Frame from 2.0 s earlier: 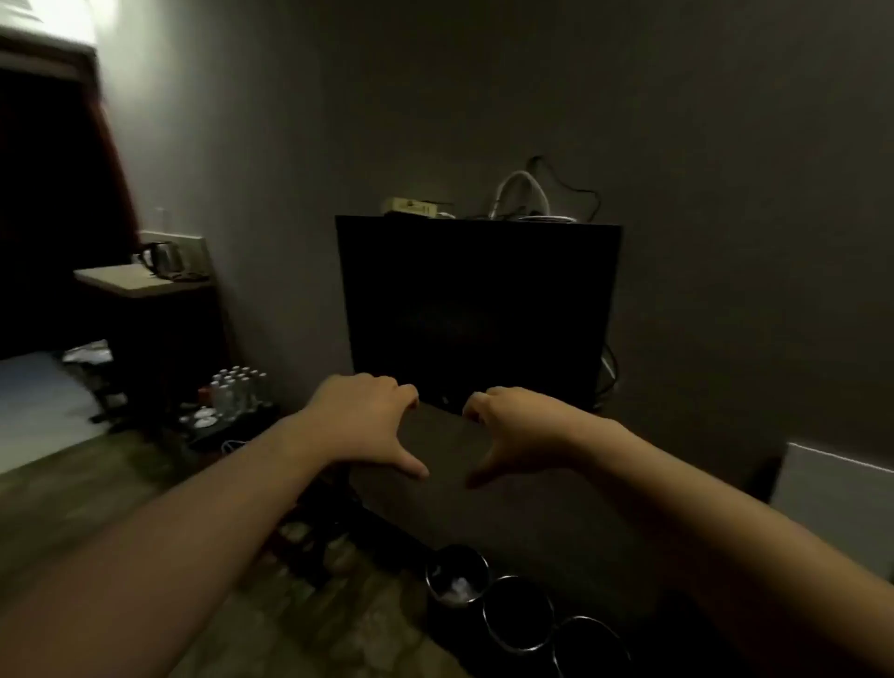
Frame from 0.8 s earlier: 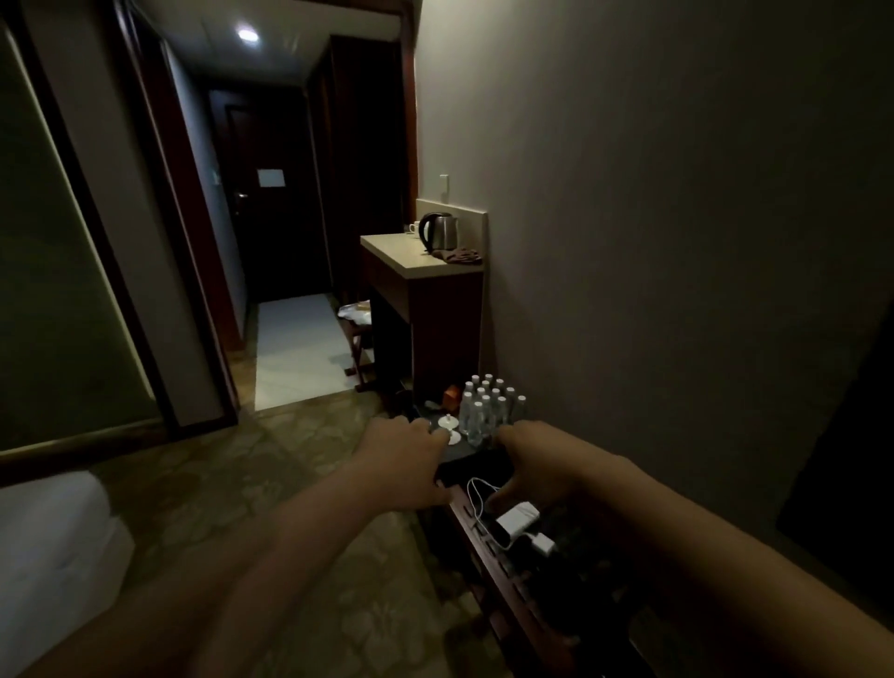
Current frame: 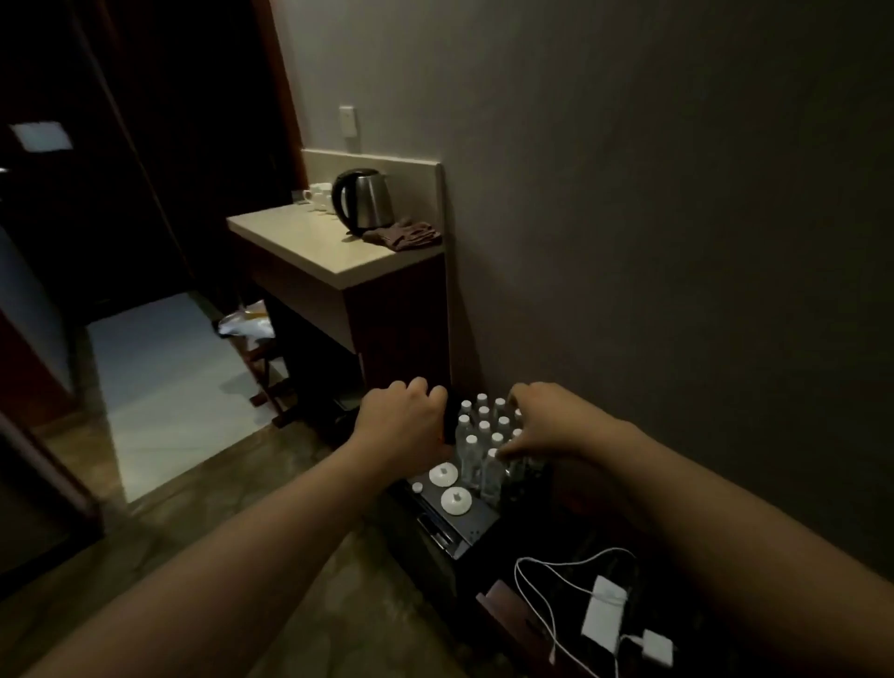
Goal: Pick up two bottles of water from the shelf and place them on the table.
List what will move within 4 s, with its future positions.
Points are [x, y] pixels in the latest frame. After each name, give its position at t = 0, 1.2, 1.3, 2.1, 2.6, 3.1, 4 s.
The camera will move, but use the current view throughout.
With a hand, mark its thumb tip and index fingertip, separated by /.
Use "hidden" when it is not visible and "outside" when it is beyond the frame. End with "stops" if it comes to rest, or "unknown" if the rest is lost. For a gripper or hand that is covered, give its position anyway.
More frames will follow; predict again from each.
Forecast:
clear water bottle with white cap: [492, 477] [492, 477] [472, 479] [485, 454] [572, 412] outside hidden
clear water bottle with white cap: hidden [489, 467] [490, 472] [496, 448] [565, 402] outside hidden
left hand: [463, 445]/[434, 403] [465, 459]/[465, 442] [468, 464]/[468, 447] [474, 443]/[474, 422] [540, 394]/[551, 365] [881, 657]/outside unknown
right hand: [494, 455]/[510, 415] [479, 470]/[508, 464] [478, 477]/[502, 472] [481, 451]/[508, 447] [546, 408]/[579, 405] outside unknown

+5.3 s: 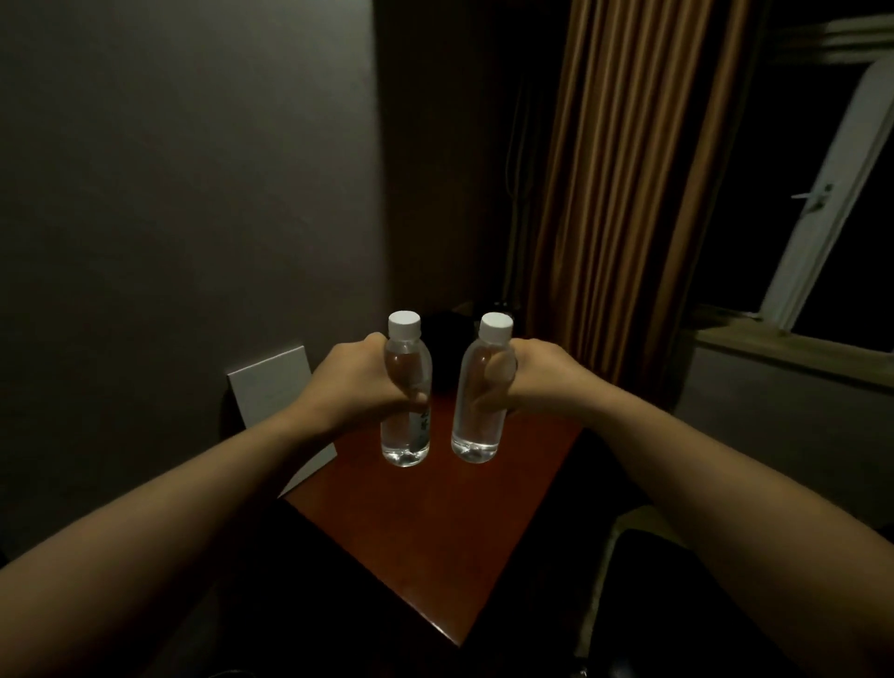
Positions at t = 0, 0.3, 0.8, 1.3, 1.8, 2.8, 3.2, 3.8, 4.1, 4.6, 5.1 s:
clear water bottle with white cap: [405, 391] [401, 342] [371, 344] [350, 386] [347, 407] [350, 389] [350, 389] hidden hidden hidden hidden
clear water bottle with white cap: [483, 390] [457, 339] [411, 333] [382, 367] [364, 395] [367, 382] [367, 382] hidden hidden hidden hidden
left hand: [429, 400]/[409, 371] [422, 343]/[396, 322] [387, 344]/[358, 331] [362, 388]/[336, 385] [356, 410]/[334, 410] [359, 401]/[326, 394] [349, 420]/[309, 411] unknown
right hand: [475, 401]/[481, 374] [449, 354]/[452, 335] [412, 343]/[406, 330] [383, 375]/[376, 366] [364, 402]/[365, 396] [388, 394]/[380, 380] [368, 407]/[334, 386] outside unknown

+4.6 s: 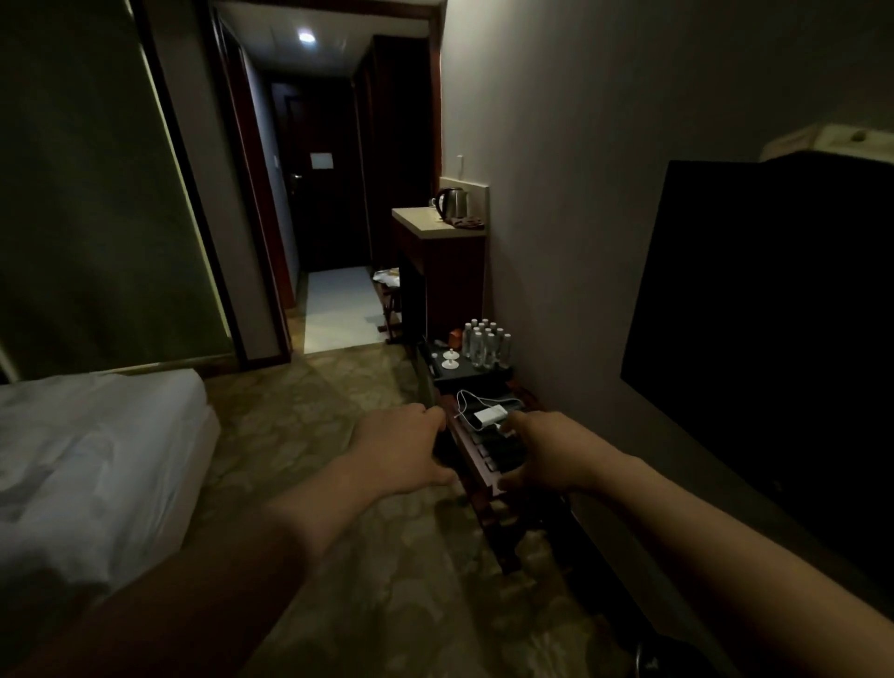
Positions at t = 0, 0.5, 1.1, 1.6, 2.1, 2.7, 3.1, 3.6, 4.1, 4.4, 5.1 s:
clear water bottle with white cap: hidden hidden hidden [468, 339] [468, 339] [468, 339] [468, 339] [468, 339] [468, 340] [465, 334] [465, 275]
clear water bottle with white cap: hidden hidden hidden hidden [478, 349] [478, 349] [478, 349] [478, 349] [478, 350] [475, 344] [465, 282]
left hand: [460, 474]/[441, 422] [404, 371]/[394, 347] [373, 295]/[372, 279] [405, 279]/[408, 267] [428, 270]/[431, 262] [450, 267]/[457, 262] [460, 301]/[468, 299] [465, 336]/[472, 333] [468, 342]/[471, 339] [463, 335]/[468, 332] [460, 277]/[474, 273]
right hand: [497, 484]/[500, 428] [436, 378]/[432, 345] [400, 309]/[405, 293] [423, 288]/[430, 279] [440, 279]/[449, 272] [454, 277]/[468, 275] [462, 308]/[477, 309] [470, 344]/[485, 344] [474, 347]/[482, 349] [470, 342]/[480, 343] [457, 282]/[470, 278]

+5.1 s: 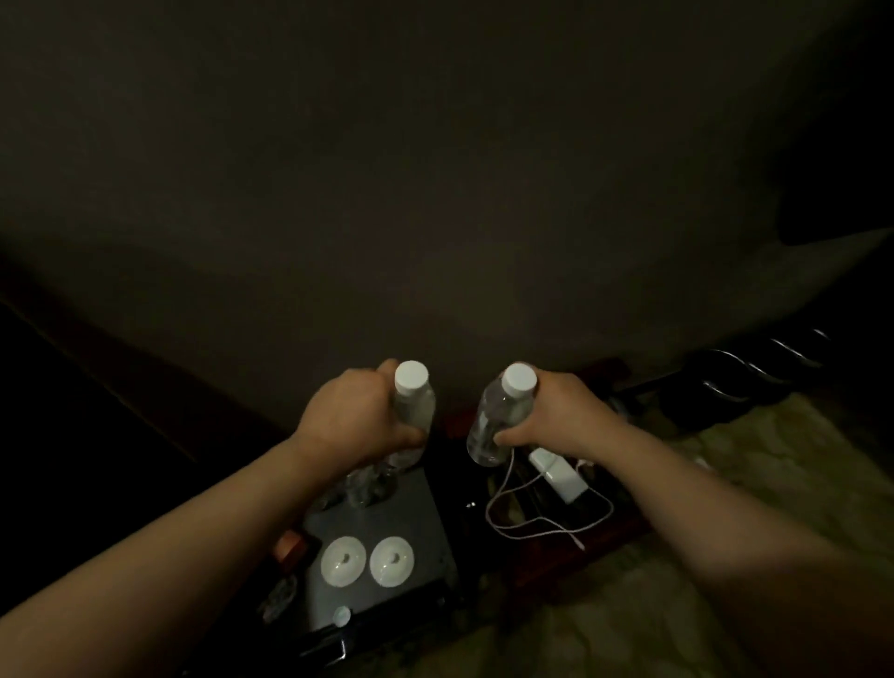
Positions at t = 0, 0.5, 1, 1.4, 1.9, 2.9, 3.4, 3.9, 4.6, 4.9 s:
clear water bottle with white cap: [409, 414] outside outside outside outside outside outside outside outside outside
clear water bottle with white cap: [500, 415] outside outside outside outside outside outside outside outside outside
left hand: [423, 433]/[402, 381] outside outside outside outside outside outside outside outside outside
right hand: [495, 443]/[497, 390] outside outside outside outside outside outside outside outside outside

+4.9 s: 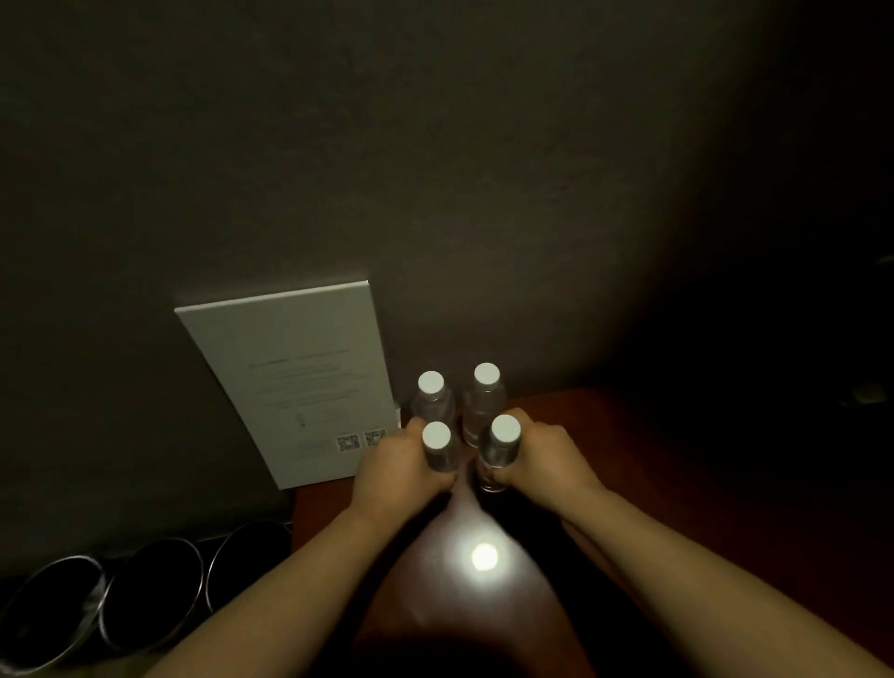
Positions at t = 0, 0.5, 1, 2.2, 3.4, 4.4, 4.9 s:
clear water bottle with white cap: [440, 453] [433, 454] [423, 480] hidden hidden hidden hidden
clear water bottle with white cap: [497, 452] [489, 451] [480, 476] hidden hidden hidden hidden
left hand: [457, 468]/[429, 442] [457, 481]/[421, 442] [403, 551]/[357, 468] unknown
right hand: [485, 466]/[500, 428] [476, 476]/[494, 421] [487, 569]/[519, 491] unknown

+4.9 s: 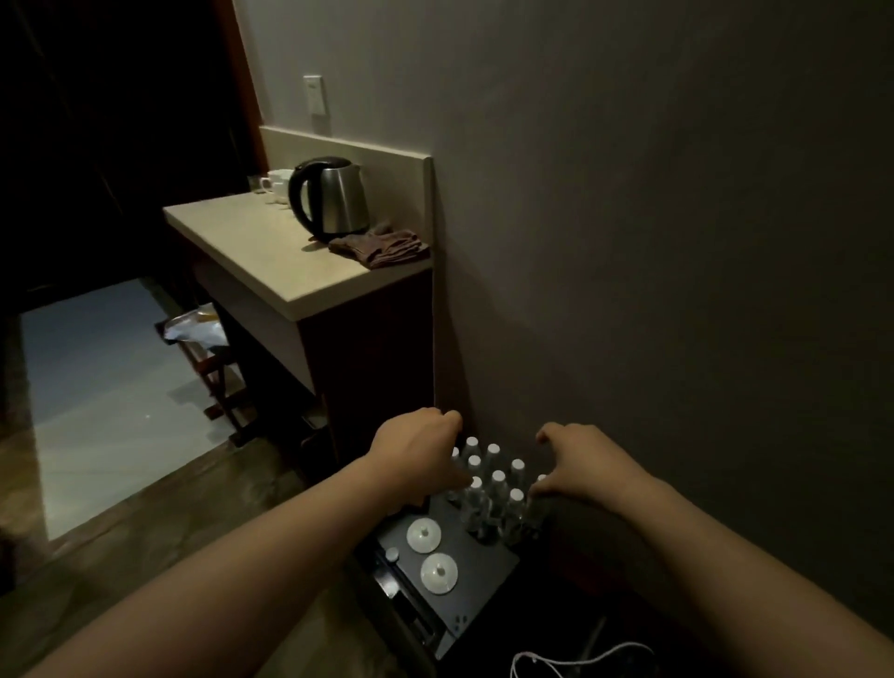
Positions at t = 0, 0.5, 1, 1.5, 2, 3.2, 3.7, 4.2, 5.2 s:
clear water bottle with white cap: [475, 506] [475, 506] [475, 506] [475, 506] [480, 515] [522, 374] [514, 673] hidden hidden
clear water bottle with white cap: [513, 516] [513, 516] [513, 516] [513, 516] [515, 516] [577, 423] outside hidden hidden
left hand: [473, 472]/[454, 425] [469, 425]/[467, 399] [462, 473]/[471, 448] [473, 508]/[477, 482] [483, 523]/[478, 502] [514, 390]/[536, 365] outside/[593, 676] unknown
right hand: [530, 488]/[532, 434] [508, 459]/[532, 435] [501, 491]/[524, 477] [503, 520]/[518, 503] [499, 523]/[518, 506] [546, 430]/[592, 420] outside unknown

